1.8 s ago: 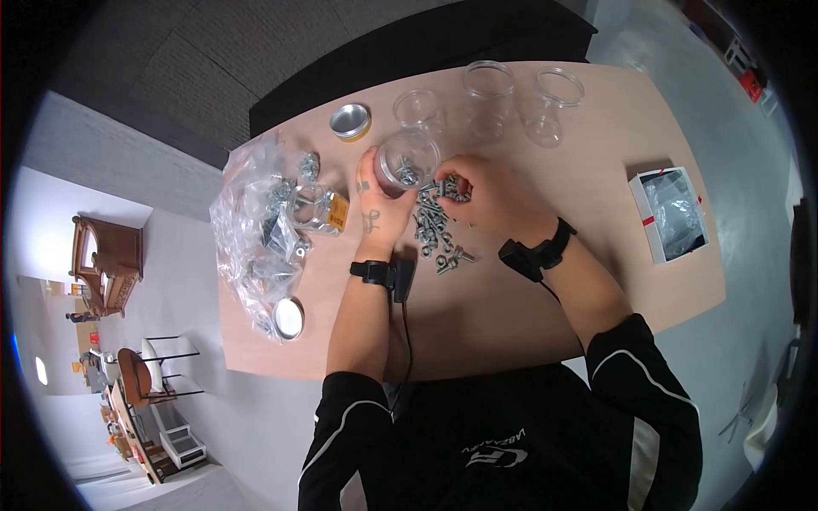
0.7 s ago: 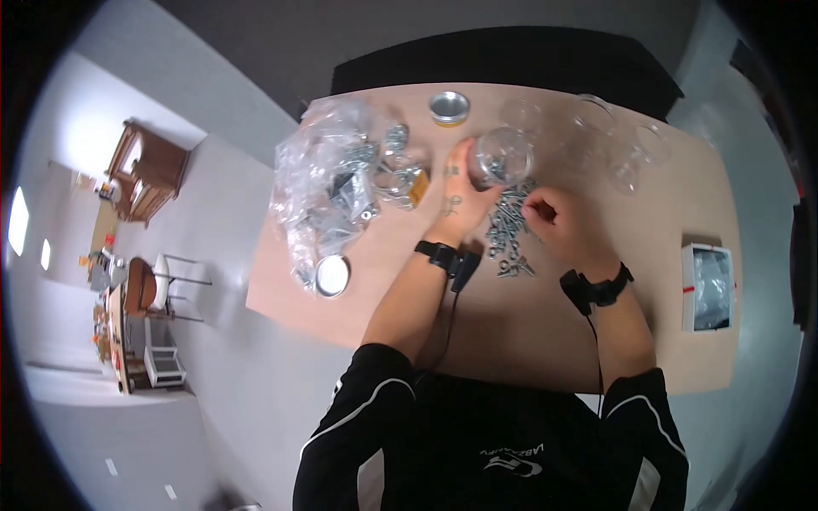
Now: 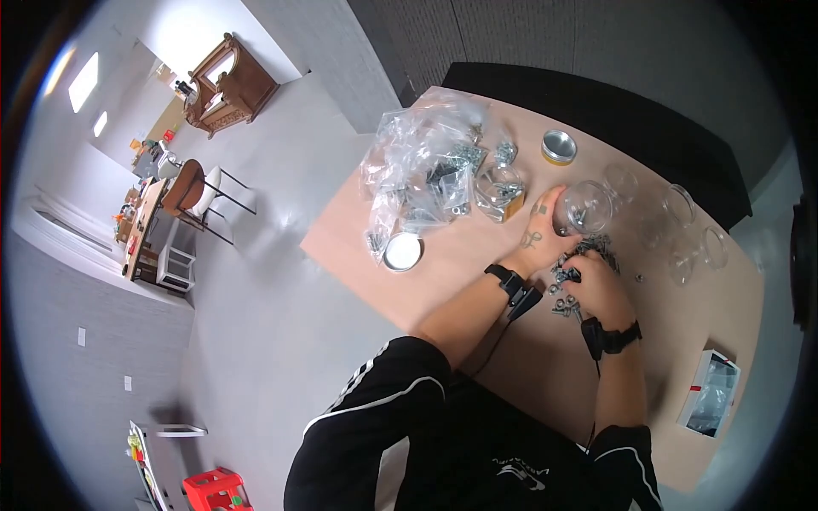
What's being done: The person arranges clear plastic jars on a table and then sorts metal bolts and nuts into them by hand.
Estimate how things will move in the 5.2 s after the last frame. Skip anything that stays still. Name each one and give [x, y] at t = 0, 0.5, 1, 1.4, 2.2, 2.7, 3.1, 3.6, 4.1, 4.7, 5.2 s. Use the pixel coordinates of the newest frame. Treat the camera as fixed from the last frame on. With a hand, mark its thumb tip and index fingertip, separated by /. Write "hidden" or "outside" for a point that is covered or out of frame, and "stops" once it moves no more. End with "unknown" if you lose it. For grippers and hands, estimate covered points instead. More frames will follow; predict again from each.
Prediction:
clear plastic jar: [582, 210] [577, 210] [575, 210] [577, 212] [582, 219] [582, 218] [583, 220] [593, 242] [593, 234] stops
metal bolt: hidden hidden hidden hidden hidden hidden [607, 272] [616, 255] hidden hidden hidden
left hand: [577, 241]/[563, 187] [577, 241]/[562, 186] [577, 240]/[561, 187] [579, 241]/[564, 189] [576, 247]/[568, 194] [575, 243]/[566, 190] [578, 247]/[568, 194] [579, 251]/[587, 207] [576, 247]/[580, 199] stops
right hand: [570, 285]/[569, 268] [590, 278]/[591, 268] [577, 280]/[573, 270] [575, 281]/[576, 275] [612, 259]/[614, 248] [587, 285]/[587, 281] [600, 280]/[603, 268] [614, 260]/[616, 250] [567, 290]/[569, 287] [598, 280]/[598, 270] [623, 257]/[624, 248]

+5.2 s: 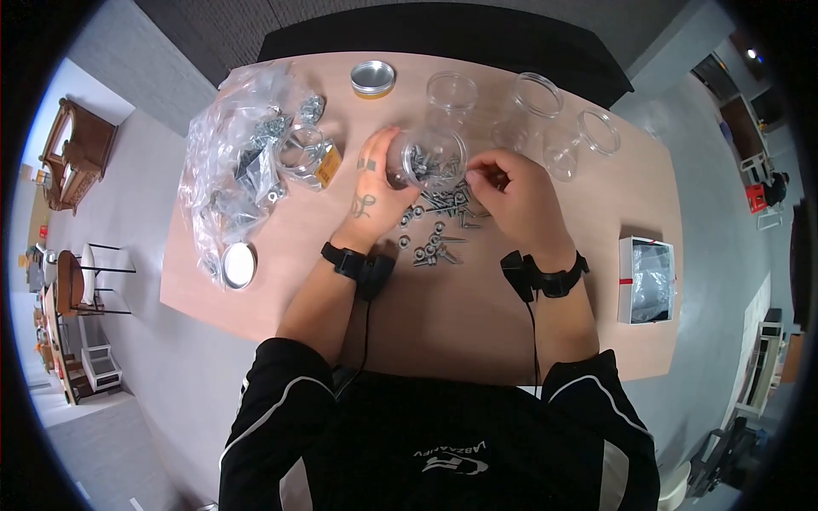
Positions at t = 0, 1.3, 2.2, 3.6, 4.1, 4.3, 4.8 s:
clear plastic jar: [428, 158] [416, 147] [432, 162] [427, 156] [435, 165] [436, 168] [431, 159]
right hand: [472, 179]/[472, 168] [455, 215]/[460, 206] [468, 212]/[474, 207] [456, 241]/[464, 232] [463, 187]/[466, 177] [466, 186]/[471, 183] [448, 256]/[456, 246]

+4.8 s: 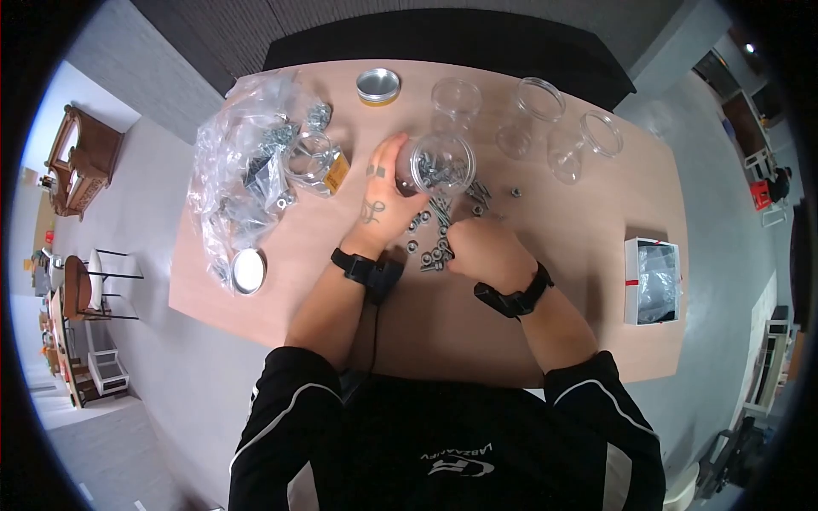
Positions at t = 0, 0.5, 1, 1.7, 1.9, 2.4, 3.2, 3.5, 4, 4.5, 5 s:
clear plastic jar: [437, 165] [436, 165] [435, 164] [420, 156] [418, 156] [418, 156] [440, 172] [421, 159] [427, 162] [422, 161] [410, 152]
metal bolt: hidden [464, 239] [463, 181] hidden hidden hidden hidden hidden hidden hidden hidden
right hand: [455, 261]/[463, 250] [474, 249]/[479, 239] [465, 189]/[467, 181] [470, 212]/[474, 206] [467, 220]/[471, 214] [476, 201]/[481, 194] [473, 181]/[476, 168] [500, 162]/[503, 157] [487, 176]/[493, 166] [489, 162]/[490, 149] [469, 194]/[466, 183]

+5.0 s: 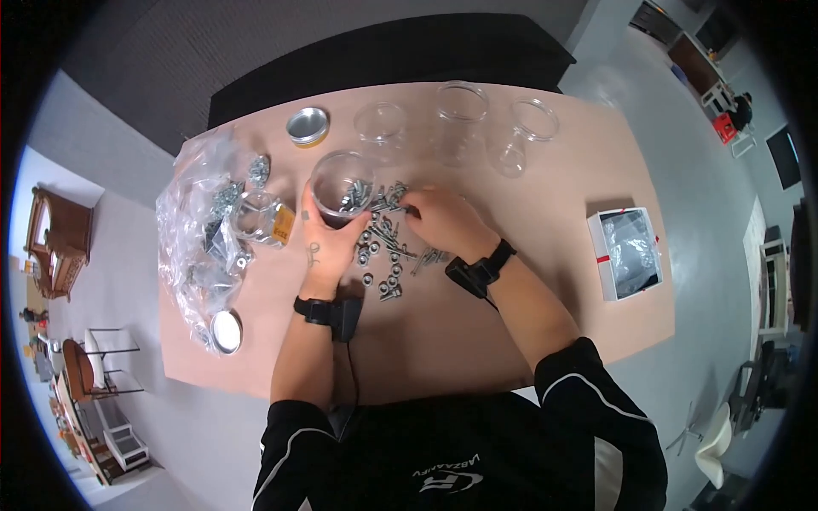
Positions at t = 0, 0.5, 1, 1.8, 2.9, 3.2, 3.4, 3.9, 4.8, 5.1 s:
clear plastic jar: [343, 189] [344, 187] [344, 187] [346, 184] [376, 204] [378, 204] [367, 194] [326, 183] stops
left hand: [368, 215]/[320, 174] [368, 214]/[318, 175] [366, 215]/[315, 175] [367, 215]/[316, 172] [369, 224]/[350, 180] [370, 224]/[349, 179] [370, 218]/[332, 176] [359, 209]/[296, 186] [403, 229]/[392, 210] [401, 231]/[390, 212]
right hand: [411, 214]/[407, 205] [405, 210]/[396, 196] [410, 221]/[407, 216] [411, 213]/[406, 205] [403, 208]/[394, 190] [401, 213]/[392, 196] [404, 200]/[399, 188] [414, 187]/[414, 180] stops

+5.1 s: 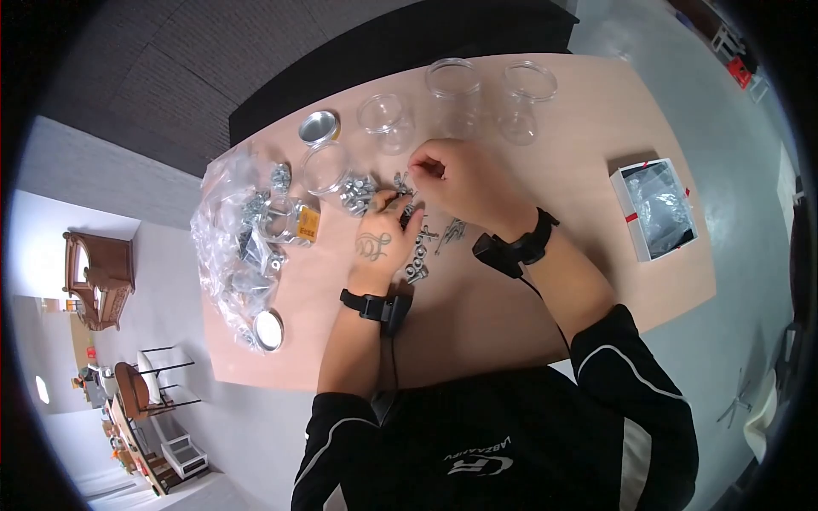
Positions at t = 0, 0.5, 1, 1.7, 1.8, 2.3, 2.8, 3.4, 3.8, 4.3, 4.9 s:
clear plastic jar: [340, 179] [340, 179] [340, 179] [340, 179] [340, 179] [340, 179] [340, 179] [340, 179] [334, 175] [324, 166] [324, 166]
left hand: [419, 213]/[406, 197] [398, 209]/[398, 199] [402, 208]/[401, 199] [399, 211]/[401, 205] [397, 209]/[400, 206] [359, 203]/[354, 198] [327, 167]/[328, 163] [361, 200]/[285, 172] [358, 187]/[296, 169] [361, 201]/[306, 187] [423, 305]/[398, 211]
right hand: [418, 170]/[417, 165] [417, 170]/[417, 167] [421, 172]/[422, 167] [420, 172]/[420, 168] [420, 171]/[419, 167] [433, 148]/[435, 147] [445, 156]/[443, 163] [451, 139]/[451, 146] [484, 132]/[486, 140] [479, 155]/[477, 159] [497, 150]/[492, 151]

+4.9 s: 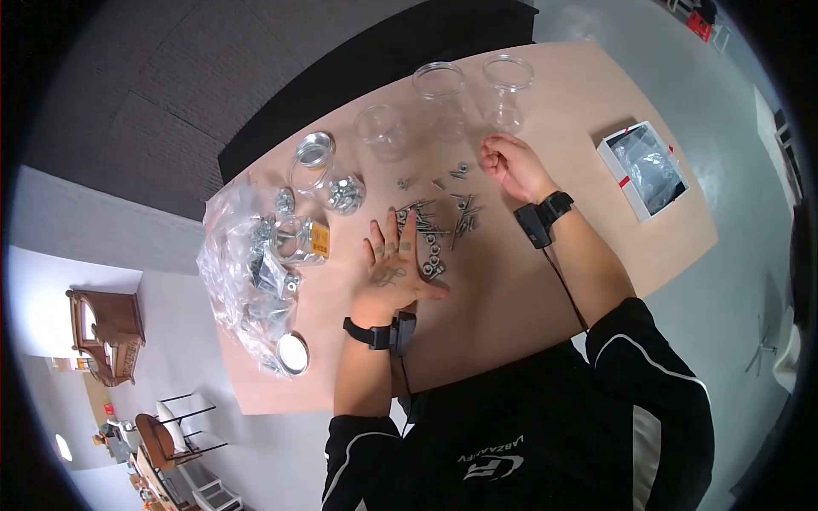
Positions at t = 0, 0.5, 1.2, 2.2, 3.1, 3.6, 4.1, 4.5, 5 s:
small clear plastic jar: [382, 132] [382, 132] [382, 132] [382, 132] [382, 132] [382, 132] [382, 132] [378, 134] [386, 155]
pile of metal bolts and nuts: [432, 231] [443, 219] [457, 203] [463, 197] [476, 203] [474, 205] [463, 207] stops
left hand: [445, 300]/[406, 214] [454, 246]/[411, 178] [468, 229]/[440, 160] [480, 214]/[461, 166] [484, 222]/[480, 193] [483, 223]/[478, 198] [397, 171]/[391, 162] [400, 143]/[343, 137] [415, 171]/[367, 143]
right hand: [489, 141]/[484, 143] [485, 141]/[480, 143] [468, 148]/[457, 144] [471, 149]/[457, 145] [478, 140]/[465, 143] [481, 137]/[464, 141] [488, 136]/[472, 138] [487, 133]/[475, 137] [471, 140]/[465, 147]

